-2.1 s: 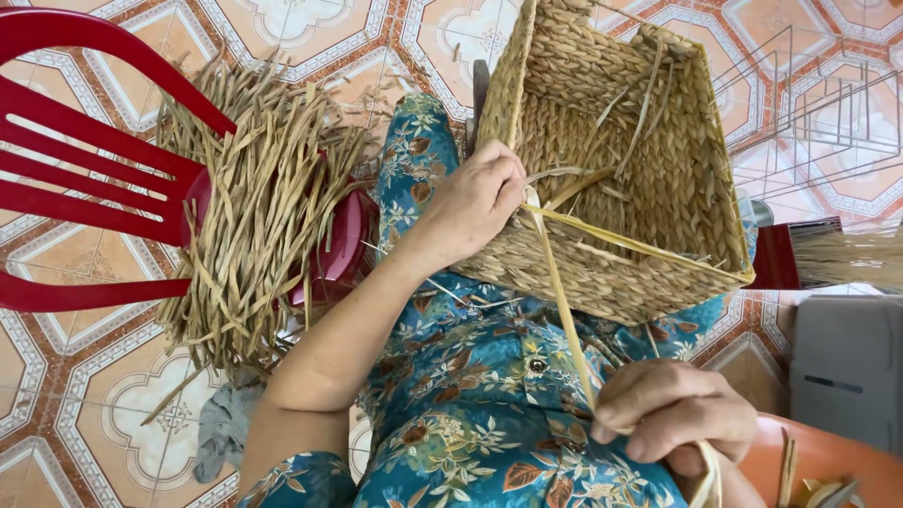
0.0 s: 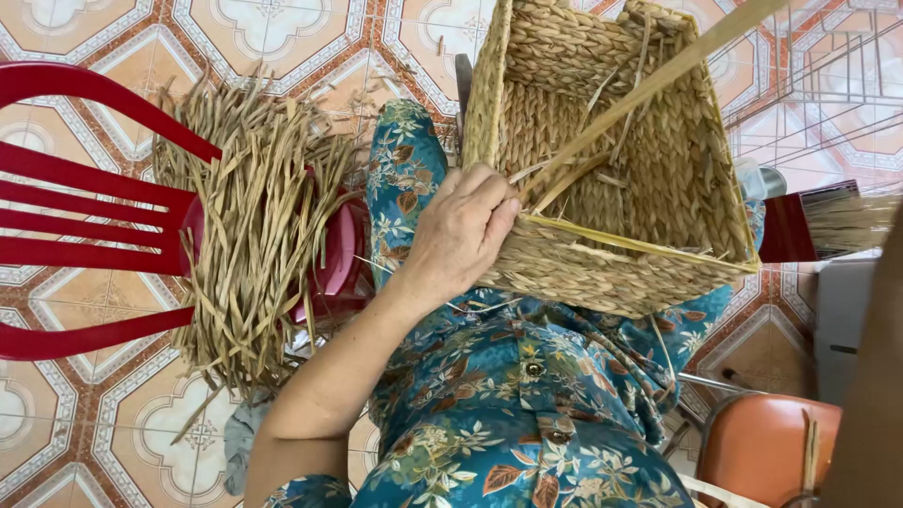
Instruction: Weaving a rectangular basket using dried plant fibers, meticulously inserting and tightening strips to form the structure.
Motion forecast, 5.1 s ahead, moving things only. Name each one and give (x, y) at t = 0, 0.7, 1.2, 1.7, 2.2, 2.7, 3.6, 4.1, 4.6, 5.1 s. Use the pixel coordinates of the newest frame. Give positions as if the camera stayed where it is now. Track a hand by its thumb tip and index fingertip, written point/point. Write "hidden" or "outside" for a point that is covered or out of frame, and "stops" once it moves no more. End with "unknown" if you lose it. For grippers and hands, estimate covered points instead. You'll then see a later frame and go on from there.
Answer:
long flat dried fiber strip: hidden (599, 88) (548, 79) (521, 104) (532, 154) (555, 364) hidden hidden (633, 99) (598, 102)
left hand: (515, 205)/(507, 204) (514, 221)/(502, 197) (517, 211)/(503, 199) (515, 194)/(502, 198) (514, 198)/(497, 200) (513, 199)/(497, 199) (498, 219)/(524, 205) (523, 215)/(509, 219) (521, 228)/(522, 211) (528, 234)/(513, 214)

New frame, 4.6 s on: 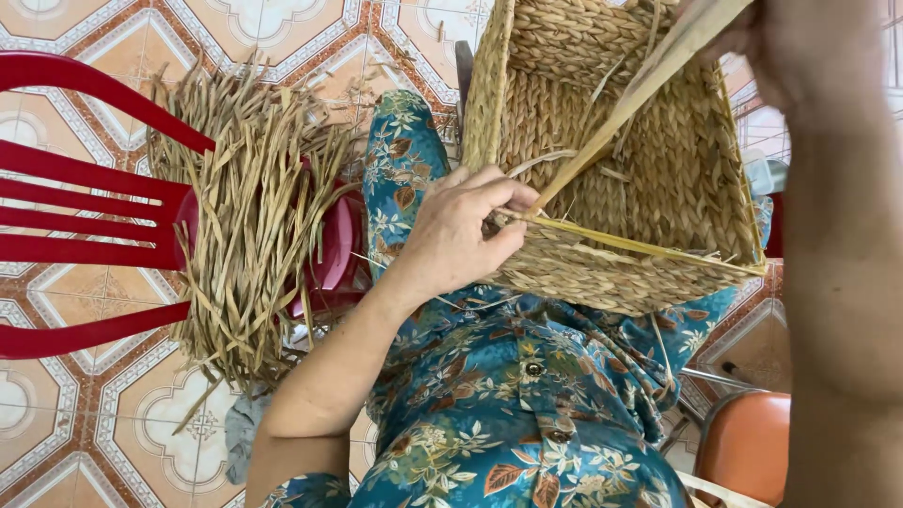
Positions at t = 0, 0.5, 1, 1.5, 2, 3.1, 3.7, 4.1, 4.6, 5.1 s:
rectangular woven basket: (604, 155) (604, 149) (611, 152) (604, 151) (613, 161) (610, 147) (592, 148) (593, 145) (599, 137) (599, 138)
long flat dried fiber strip: (642, 87) (605, 91) (569, 100) (537, 153) (577, 345) (532, 350) (636, 67) (602, 71) (625, 78) (596, 84)
left hand: (524, 225)/(525, 207) (531, 230)/(515, 210) (524, 235)/(516, 209) (513, 204)/(505, 206) (514, 203)/(500, 205) (513, 213)/(532, 197) (532, 217)/(521, 208) (528, 198)/(515, 193) (527, 216)/(519, 199) (524, 217)/(520, 183)
right hand: outside (624, 68)/(600, 90) (574, 137)/(561, 164) (539, 241)/(541, 234) (728, 491)/(711, 490) (564, 481)/(537, 427) outside outside outside/(637, 32) (594, 45)/(577, 83)

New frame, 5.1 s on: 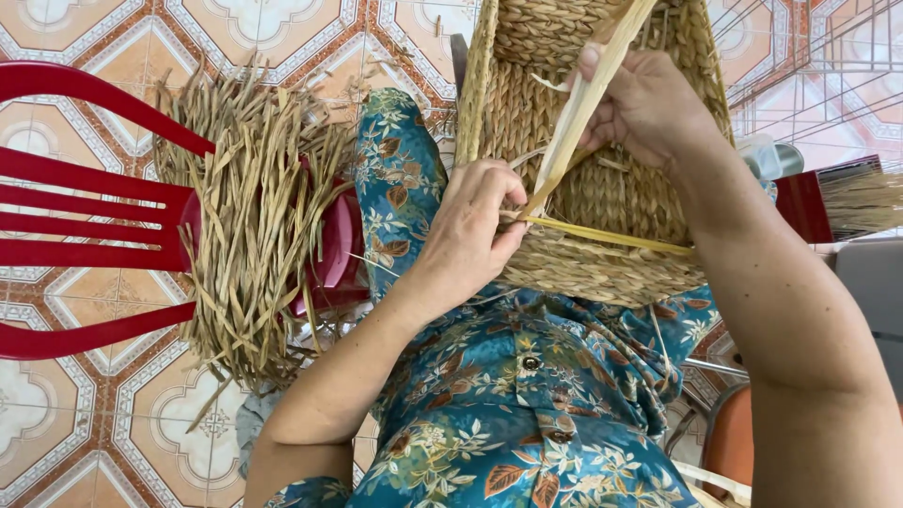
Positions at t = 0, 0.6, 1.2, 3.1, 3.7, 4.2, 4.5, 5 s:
long flat dried fiber strip: (593, 92) (532, 151) (540, 323) hidden (600, 122) (570, 108) (550, 137) (551, 146)
left hand: (522, 229)/(516, 197) (524, 208)/(512, 206) (523, 204)/(507, 204) (532, 221)/(521, 200) (532, 222)/(521, 196) (533, 219)/(527, 196) (532, 203)/(526, 199) (533, 205)/(519, 208)
right hand: (589, 52)/(573, 91) (557, 223)/(563, 198) (592, 459)/(582, 457) unknown

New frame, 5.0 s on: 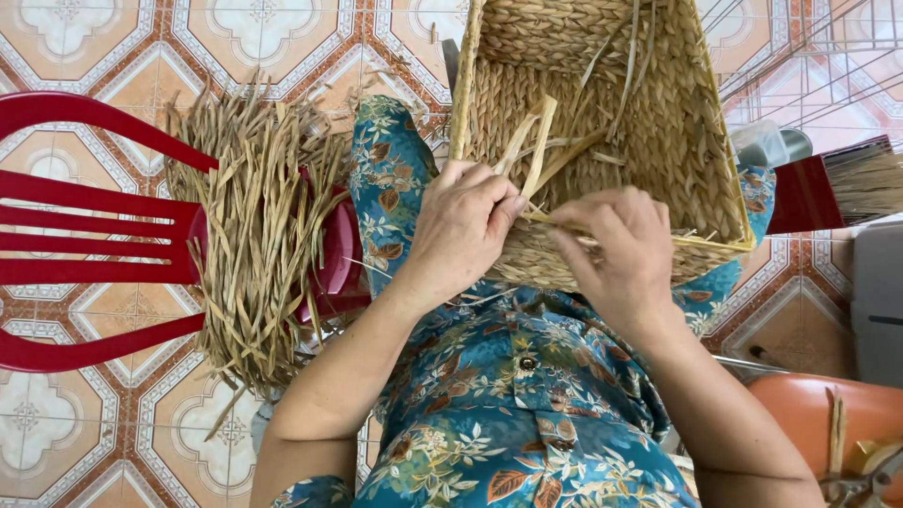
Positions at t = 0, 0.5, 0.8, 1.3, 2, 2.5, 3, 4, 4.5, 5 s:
long flat dried fiber strip: (539, 141) (528, 232) (571, 361) (651, 346) (739, 363) (790, 346) (734, 355) (696, 324) hidden hidden
left hand: (524, 203)/(511, 206) (522, 203)/(506, 204) (523, 201)/(507, 201) (523, 213)/(520, 207) (610, 298)/(629, 270) (657, 292)/(661, 280) (284, 93)/(312, 104) (448, 190)/(475, 154) (524, 216)/(518, 212) (532, 218)/(524, 202)
right hand: (556, 227)/(565, 212) (575, 351)/(588, 341) (587, 352)/(578, 325) (805, 463)/(746, 428) (749, 375)/(769, 361) (781, 342)/(780, 341) (781, 380)/(772, 369) (874, 410)/(845, 386) unknown

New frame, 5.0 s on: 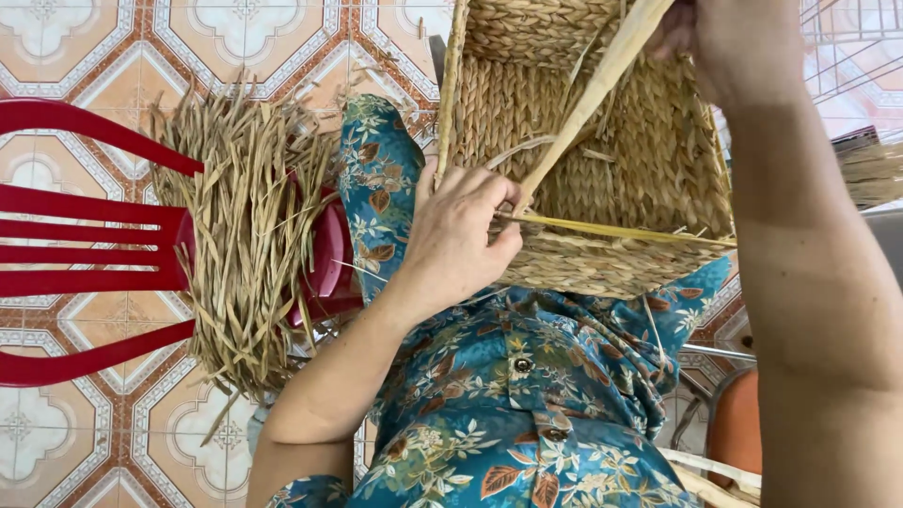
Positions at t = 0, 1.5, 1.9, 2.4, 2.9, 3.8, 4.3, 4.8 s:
long flat dried fiber strip: hidden (548, 98) (535, 111) (517, 157) (528, 290) (551, 366) (612, 97) (607, 105)
left hand: (518, 222)/(509, 206) (516, 223)/(501, 203) (509, 224)/(499, 200) (499, 205)/(496, 208) (502, 201)/(490, 206) (506, 221)/(517, 214) (512, 226)/(512, 214) (524, 221)/(510, 213)

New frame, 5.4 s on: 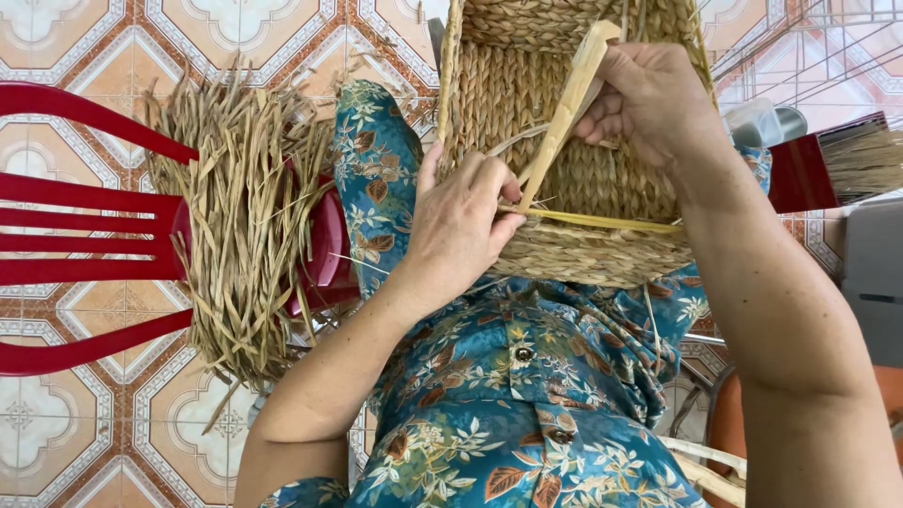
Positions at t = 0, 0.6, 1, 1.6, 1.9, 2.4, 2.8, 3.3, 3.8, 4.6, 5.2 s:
long flat dried fiber strip: (571, 102) (563, 111) (556, 127) (532, 234) (588, 371) (632, 365) (714, 333) (599, 118) (561, 224) (561, 255) (614, 285)
left hand: (522, 218)/(506, 191) (511, 224)/(508, 191) (528, 201)/(513, 201) (527, 208)/(510, 200) (526, 207)/(508, 208) (522, 227)/(522, 212) (514, 231)/(546, 222) (545, 206)/(521, 212) (537, 214)/(527, 205) (517, 212)/(536, 202) (557, 226)/(559, 210)
right hand: (598, 48)/(574, 85) (567, 75)/(552, 108) (579, 144)/(600, 153) (561, 302)/(570, 299) (697, 430)/(689, 423) (583, 323)/(576, 301) (675, 285)/(640, 272) (604, 79)/(616, 45) (557, 251)/(570, 198) (571, 279)/(580, 268) (676, 335)/(654, 337)

